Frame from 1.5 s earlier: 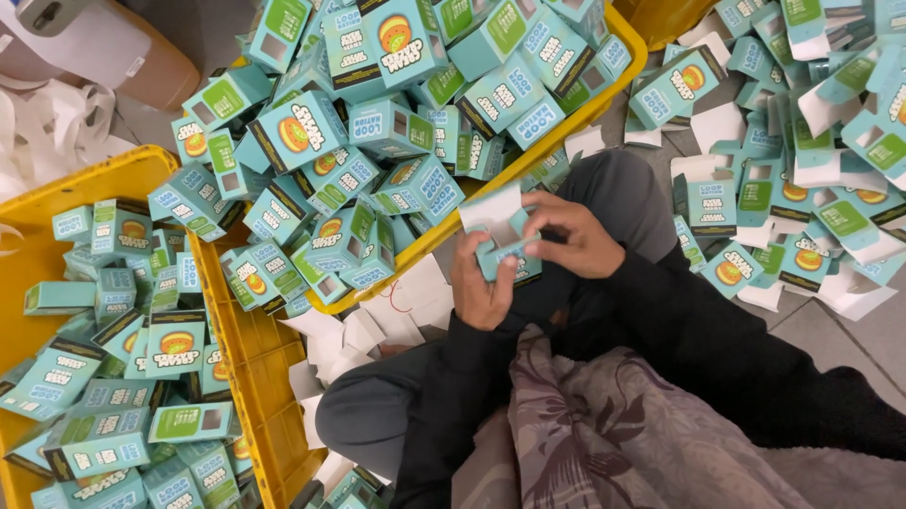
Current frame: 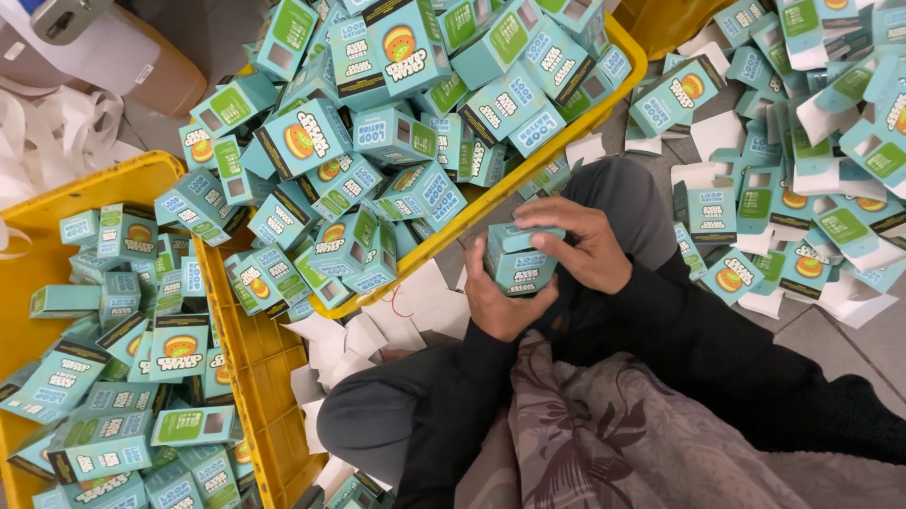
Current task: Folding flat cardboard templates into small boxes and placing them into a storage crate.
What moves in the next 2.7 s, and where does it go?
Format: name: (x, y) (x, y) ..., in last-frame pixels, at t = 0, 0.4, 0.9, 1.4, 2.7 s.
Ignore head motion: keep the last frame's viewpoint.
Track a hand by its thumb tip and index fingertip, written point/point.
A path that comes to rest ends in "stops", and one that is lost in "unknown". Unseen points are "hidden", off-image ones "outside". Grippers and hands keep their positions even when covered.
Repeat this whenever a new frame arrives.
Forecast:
small teal cardboard box: (521, 259) (511, 259) (509, 257) (514, 257) (515, 237)
left hand: (553, 274)/(478, 237) (550, 270)/(468, 236) (537, 268)/(470, 230) (542, 267)/(492, 239) (545, 246)/(489, 211)
right hand: (533, 239)/(522, 228) (531, 248)/(509, 226) (521, 265)/(512, 232) (523, 263)/(509, 240) (525, 223)/(510, 195)

